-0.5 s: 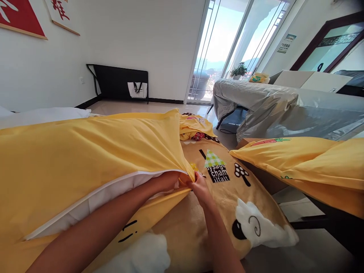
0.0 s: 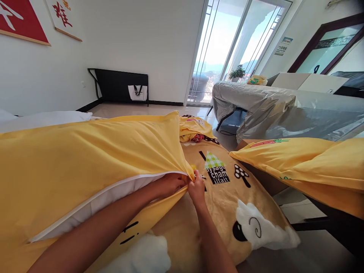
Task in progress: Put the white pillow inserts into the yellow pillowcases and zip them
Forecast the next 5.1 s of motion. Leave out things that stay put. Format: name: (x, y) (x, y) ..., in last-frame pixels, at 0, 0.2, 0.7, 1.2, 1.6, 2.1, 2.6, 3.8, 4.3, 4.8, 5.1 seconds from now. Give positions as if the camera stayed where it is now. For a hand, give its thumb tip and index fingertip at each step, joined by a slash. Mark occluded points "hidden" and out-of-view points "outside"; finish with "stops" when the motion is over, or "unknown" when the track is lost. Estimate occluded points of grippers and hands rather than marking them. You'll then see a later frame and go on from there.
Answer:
yellow pillowcase with 'Hi' print: (97, 168) (95, 169) (96, 169) (96, 169) (96, 171) (94, 172) (89, 167) (91, 187) (92, 183) stops
white pillow insert: (100, 200) (98, 201) (100, 201) (101, 201) (100, 205) (99, 200) (98, 195) hidden hidden (93, 169) (93, 169)
left hand: (181, 186)/(185, 191) (178, 187)/(179, 191) (182, 184)/(184, 187) (183, 182)/(189, 184) (179, 180)/(183, 180) unknown
right hand: (189, 179)/(189, 175) (187, 176)/(188, 172) (186, 174)/(185, 170) (187, 177)/(187, 176) (188, 176)/(188, 175) (186, 178)/(185, 175) (187, 183)/(184, 180) (190, 172)/(189, 169) (193, 165)/(190, 165) (189, 175)/(189, 171) (193, 166)/(191, 166)

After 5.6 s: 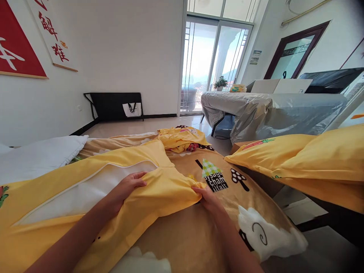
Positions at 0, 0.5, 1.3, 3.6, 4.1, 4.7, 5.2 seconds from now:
yellow pillowcase with 'Hi' print: (91, 203) (92, 202) (94, 204) hidden hidden (148, 190) (155, 201)
white pillow insert: (88, 193) (88, 193) (90, 191) hidden hidden (142, 212) (141, 252)
left hand: (149, 184)/(153, 174) (140, 182)/(145, 172) (147, 184)/(151, 182) unknown
right hand: (192, 188)/(190, 184) (198, 184)/(196, 185) (193, 179)/(195, 183) unknown

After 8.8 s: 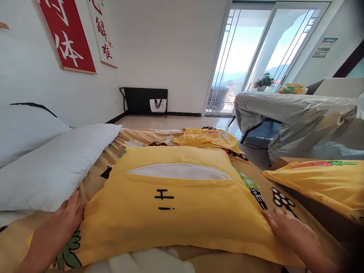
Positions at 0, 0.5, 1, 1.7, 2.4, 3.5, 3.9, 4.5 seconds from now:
yellow pillowcase with 'Hi' print: (177, 197) (176, 198) (175, 195) (177, 198) (178, 191) (176, 195) (171, 196) (169, 197)
right hand: (264, 210)/(259, 206) (209, 177)/(209, 164) (216, 168)/(207, 154) (210, 189)/(206, 183) (216, 179)/(211, 179) (236, 183)/(230, 185) (146, 176)/(142, 174) (136, 182)/(135, 185)

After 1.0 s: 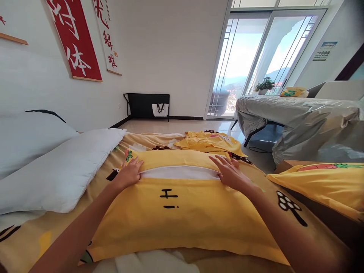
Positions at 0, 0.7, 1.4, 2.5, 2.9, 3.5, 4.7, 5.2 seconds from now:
left hand: (140, 175)/(145, 163) (146, 192)/(148, 192) (149, 177)/(152, 176) (130, 184)/(136, 181) (127, 185)/(135, 179) (134, 181)/(129, 185) (225, 188)/(223, 190) (229, 194)/(226, 192)
right hand: (220, 172)/(210, 158) (214, 192)/(210, 187) (219, 182)/(215, 183) (240, 187)/(234, 188) (152, 179)/(148, 177) (142, 185)/(141, 188) (232, 207)/(223, 196) (230, 189)/(238, 197)

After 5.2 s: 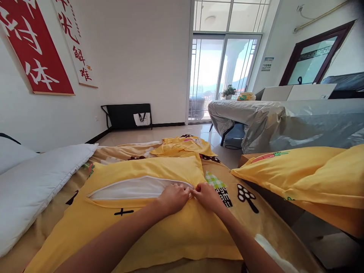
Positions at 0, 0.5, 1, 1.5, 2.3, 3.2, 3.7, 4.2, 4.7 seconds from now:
left hand: (187, 195)/(187, 194) (186, 189)/(186, 190) (193, 183)/(193, 186) (194, 184)/(192, 189) (193, 184)/(192, 188) (175, 180)/(175, 184) (173, 179)/(173, 182) (156, 180)/(156, 185) (146, 179)/(145, 184)
right hand: (191, 190)/(197, 197) (194, 188)/(197, 193) (195, 186)/(196, 189) (196, 186)/(196, 189) (195, 188)/(195, 192) (197, 183)/(192, 183) (181, 182)/(182, 186) (182, 184)/(184, 189) (166, 182)/(166, 187)

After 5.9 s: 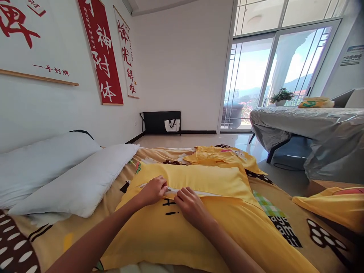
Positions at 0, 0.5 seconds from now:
left hand: (166, 186)/(165, 191) (159, 182)/(158, 188)
right hand: (178, 199)/(179, 206) (170, 191)/(168, 194)

